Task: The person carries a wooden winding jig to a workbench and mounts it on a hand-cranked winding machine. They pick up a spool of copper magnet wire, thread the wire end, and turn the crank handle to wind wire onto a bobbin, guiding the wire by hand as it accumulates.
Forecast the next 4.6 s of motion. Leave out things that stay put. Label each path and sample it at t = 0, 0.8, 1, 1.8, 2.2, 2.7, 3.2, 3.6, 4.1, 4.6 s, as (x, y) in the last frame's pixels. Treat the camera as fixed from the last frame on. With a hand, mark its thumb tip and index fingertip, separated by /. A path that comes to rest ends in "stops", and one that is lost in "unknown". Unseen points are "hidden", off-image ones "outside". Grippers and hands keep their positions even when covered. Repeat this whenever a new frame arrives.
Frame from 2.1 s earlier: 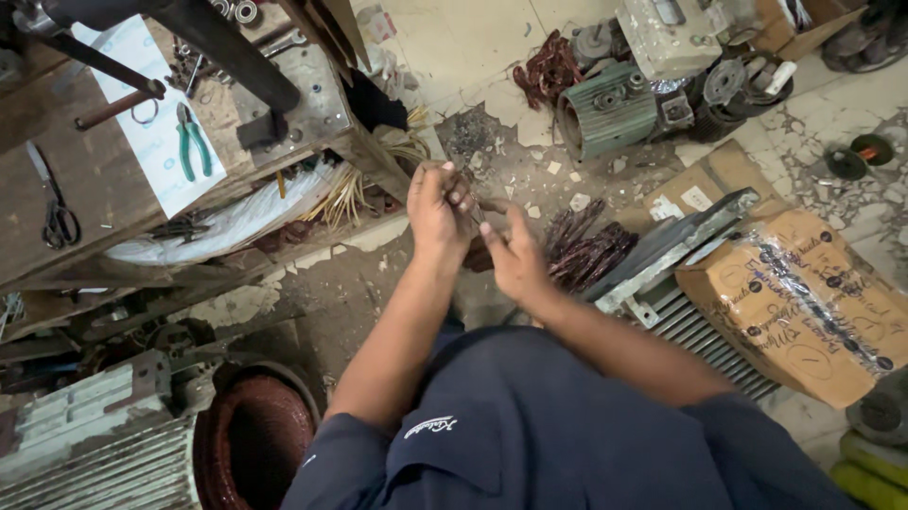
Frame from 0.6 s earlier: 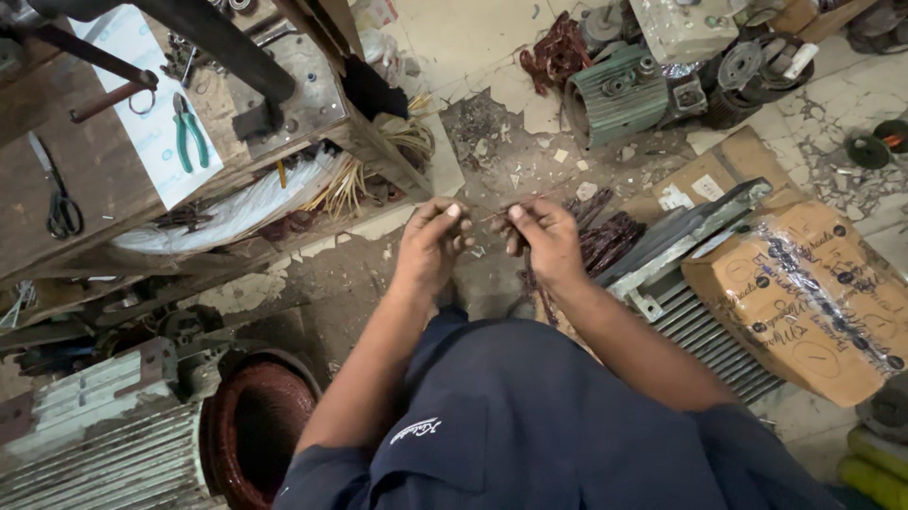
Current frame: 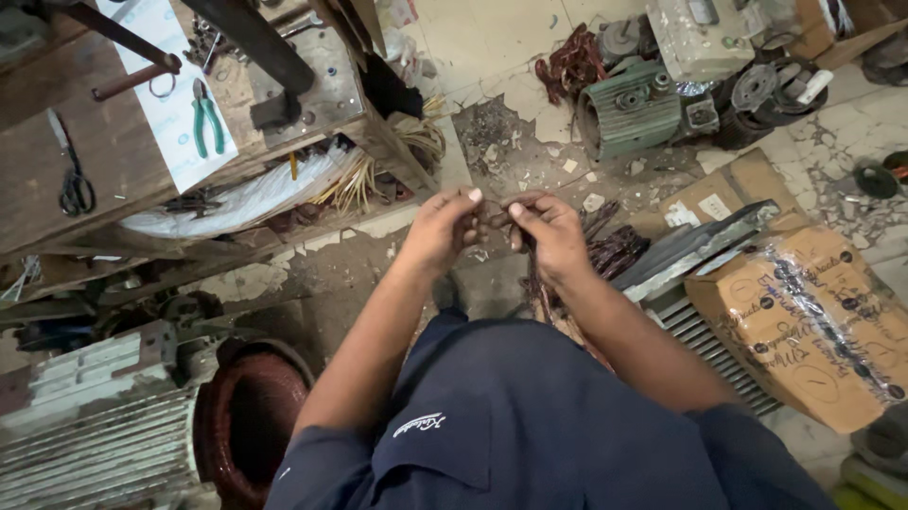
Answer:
thin copper magnet wire: (494, 215) (485, 200) (486, 197) (483, 177) (486, 177) (466, 183) (419, 114) (378, 22) outside outside
left hand: (472, 192)/(478, 206) (476, 181)/(471, 195) (474, 179)/(468, 191) (460, 164)/(462, 174) (463, 216)/(464, 174) (444, 172)/(455, 191) (383, 115)/(398, 112) (328, 44)/(345, 25) outside outside
right hand: (516, 208)/(508, 204) (499, 211)/(489, 200) (498, 206)/(489, 196) (498, 186)/(499, 181) (499, 181)/(499, 183) (489, 191)/(486, 188) (440, 120)/(439, 121) (422, 33)/(424, 32) outside outside

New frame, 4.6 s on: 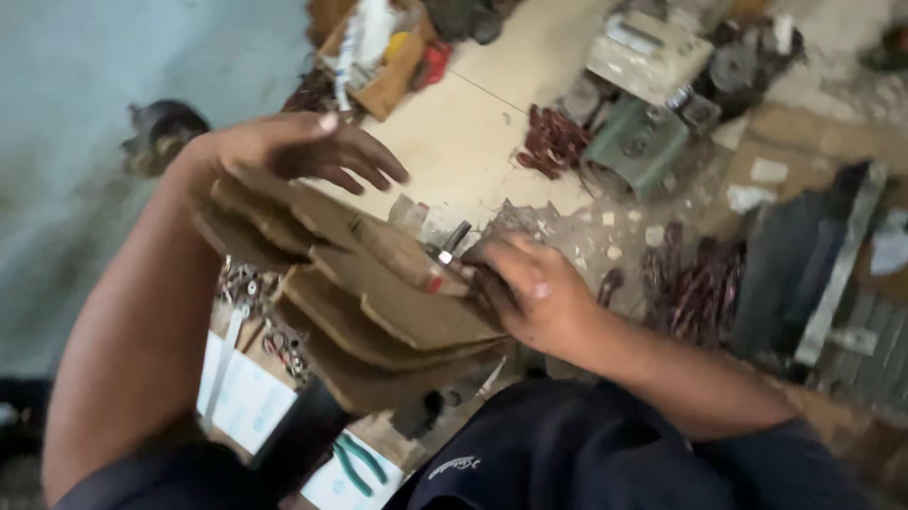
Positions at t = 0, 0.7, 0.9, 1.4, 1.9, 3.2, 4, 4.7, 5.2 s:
thin copper magnet wire: (465, 266) (429, 276) (422, 285) hidden hidden (345, 191) (525, 335) (506, 295) (503, 284)
layered wooden winding jig: (355, 290) (335, 317) (326, 299) (367, 296) (405, 293) (360, 246) (355, 257) (361, 234) (399, 263)
left hand: (331, 132)/(375, 165) (380, 282)/(423, 254) (359, 280)/(393, 255) unknown
right hand: (477, 279)/(474, 269) (477, 303)/(470, 239) (461, 318)/(472, 259) unknown

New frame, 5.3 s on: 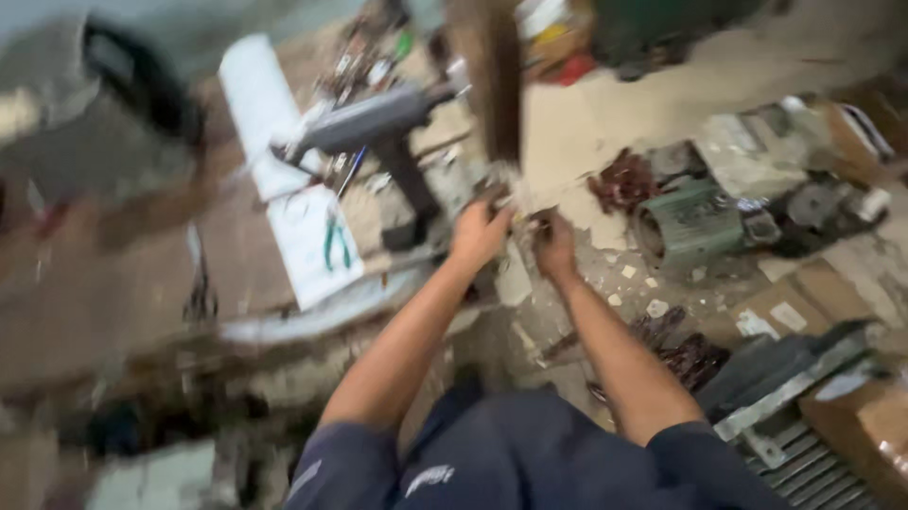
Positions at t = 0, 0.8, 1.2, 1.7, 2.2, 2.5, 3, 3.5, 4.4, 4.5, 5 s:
thin copper magnet wire: (522, 213) (582, 185) (578, 181) (560, 169) (551, 262) (534, 258) hidden hidden (553, 294) (554, 291) (559, 281)
small black pad: (402, 238) (402, 238) (402, 239) (401, 253) (449, 292) (471, 310) (496, 330) (509, 314) (552, 259) (547, 252) (573, 232)
left hand: (512, 209)/(505, 187) (577, 201)/(575, 192) (577, 198)/(576, 192) (559, 205)/(557, 196) (554, 225)/(551, 211) (537, 240)/(532, 222) (581, 312)/(591, 292) unknown
right hand: (539, 224)/(530, 211) (415, 237)/(407, 228) (412, 244)/(405, 231) (392, 249)/(389, 245) (518, 389)/(514, 383) (490, 416)/(502, 416) (502, 352)/(508, 351) (496, 339)/(499, 335) (561, 257)/(558, 240) (557, 245)/(556, 228) (568, 251)/(574, 232)

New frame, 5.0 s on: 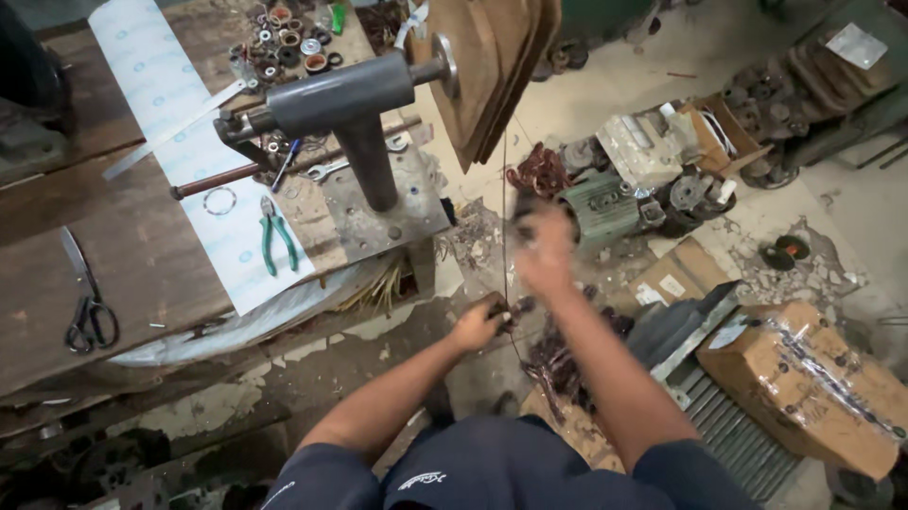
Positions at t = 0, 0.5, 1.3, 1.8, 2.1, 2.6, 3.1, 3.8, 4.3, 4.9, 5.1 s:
thin copper magnet wire: (505, 269) (523, 291) (514, 264) (511, 253) (504, 205) (526, 136) (490, 223) (504, 245) (507, 241) (500, 220) (507, 229)
layered wooden winding jig: (490, 68) (490, 68) (490, 68) (490, 68) (490, 68) (484, 53) (454, 72) (448, 63) (473, 50) (452, 46) (491, 63)
metal crank handle of winding machine: (217, 180) (217, 180) (217, 180) (217, 180) (217, 180) (207, 164) (232, 218) outside (229, 263) (238, 201) (179, 250)
small black pad: (532, 220) (506, 235) (492, 168) (478, 146) (489, 145) (512, 178) (489, 264) (507, 293) (507, 281) stops
left hand: (510, 312)/(511, 308) (532, 338)/(530, 334) (527, 335)/(517, 322) (530, 336)/(523, 330) (491, 312)/(486, 297) (259, 178)/(226, 149) (254, 211)/(241, 213) (70, 13)/(57, 11) (232, 249)/(221, 257) (250, 193)/(240, 207) (197, 233)/(176, 248)
right hand: (526, 239)/(532, 219) (510, 239)/(516, 224) (493, 165)/(487, 145) (478, 122)/(470, 113) (496, 119)/(488, 107) (523, 165)/(523, 170) (500, 251)/(501, 243) (520, 282)/(517, 271) (518, 271)/(516, 265) stops

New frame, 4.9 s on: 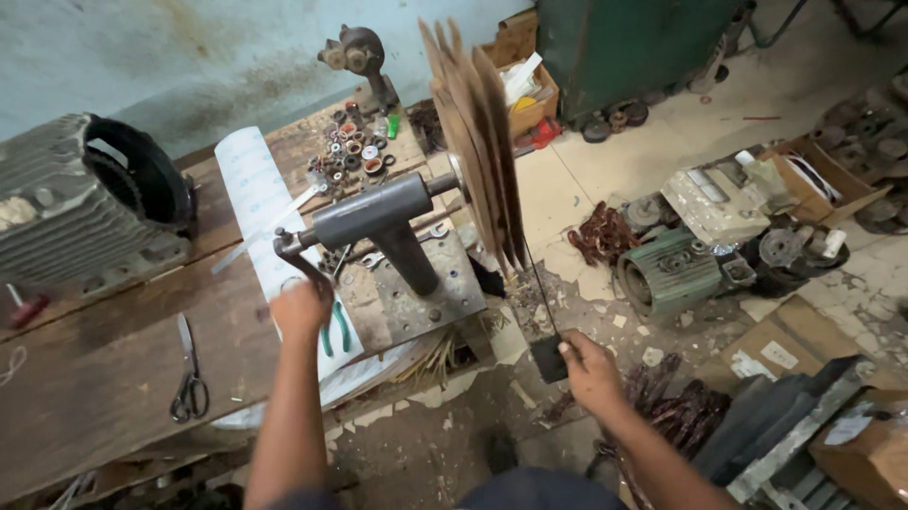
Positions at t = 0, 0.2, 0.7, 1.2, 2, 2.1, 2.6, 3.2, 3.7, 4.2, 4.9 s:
thin copper magnet wire: (545, 297) (552, 307) (541, 287) (549, 314) (552, 312) (551, 309) (551, 310) (546, 307) (552, 317) (549, 301) (550, 295)
layered wooden winding jig: (478, 153) (496, 181) (484, 143) (482, 150) (488, 155) (499, 175) (480, 140) (501, 178) (486, 162) (503, 175) (501, 174)
metal crank handle of winding machine: (309, 290) (253, 342) (291, 257) (195, 159) (229, 169) (280, 216) (180, 194) (215, 304) (315, 326) (275, 204) (283, 216)
left hand: (320, 281)/(312, 293) (271, 324)/(254, 338) (316, 250)/(308, 256) (204, 169)/(195, 180) (239, 163)/(231, 173) (283, 199)/(280, 209) (201, 201)/(184, 215) (241, 289)/(225, 310) (324, 316)/(311, 327) (278, 194)/(276, 200) (287, 204)/(282, 212)

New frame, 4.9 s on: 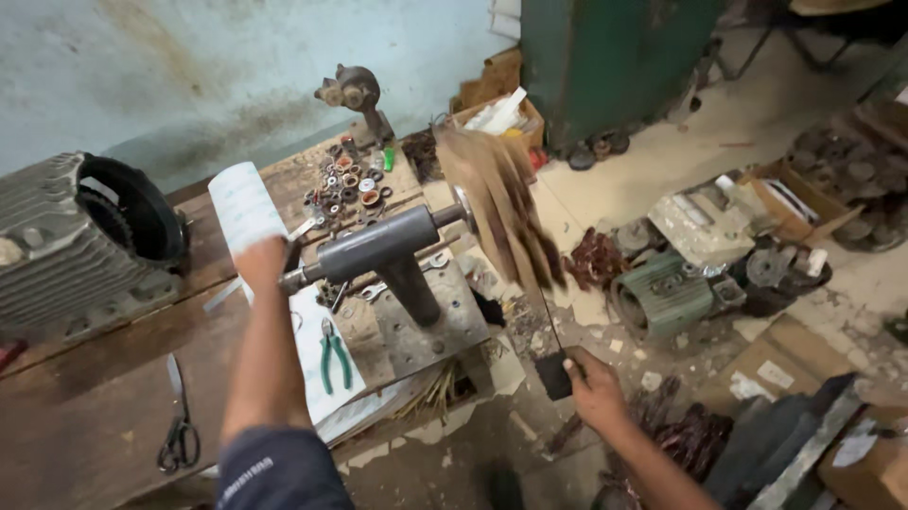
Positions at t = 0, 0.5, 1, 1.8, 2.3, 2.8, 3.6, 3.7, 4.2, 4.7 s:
thin copper magnet wire: (552, 323) (547, 323) (561, 330) (557, 313) (556, 300) (559, 308) (559, 323) (558, 326) (557, 303) (556, 332)
layered wooden winding jig: (499, 205) (486, 170) (500, 188) (496, 176) (502, 166) (488, 166) (490, 173) (499, 188) (502, 162) (494, 187)
metal crank handle of winding machine: (281, 252) (180, 239) (301, 384) (222, 195) (305, 325) (183, 214) (193, 195) (251, 208) (187, 282) (304, 381)
small black pad: (555, 374) (552, 385) (559, 370) (554, 352) (559, 355) (563, 367) (561, 369) (558, 371) stops
left hand: (283, 239)/(278, 247) (198, 240)/(191, 257) (320, 371)/(311, 372) (252, 218)/(227, 185) (333, 328)/(316, 321) (196, 227)/(184, 221) (215, 202)/(191, 187) (264, 214)/(238, 192) (210, 276)/(188, 288) (319, 367)/(303, 368)
right hand: (567, 362)/(566, 353) (564, 369)/(562, 360) (569, 358)/(570, 349) (565, 338)/(564, 332) (569, 343)/(569, 334) (576, 354)/(575, 346) (572, 356)/(571, 348) stops

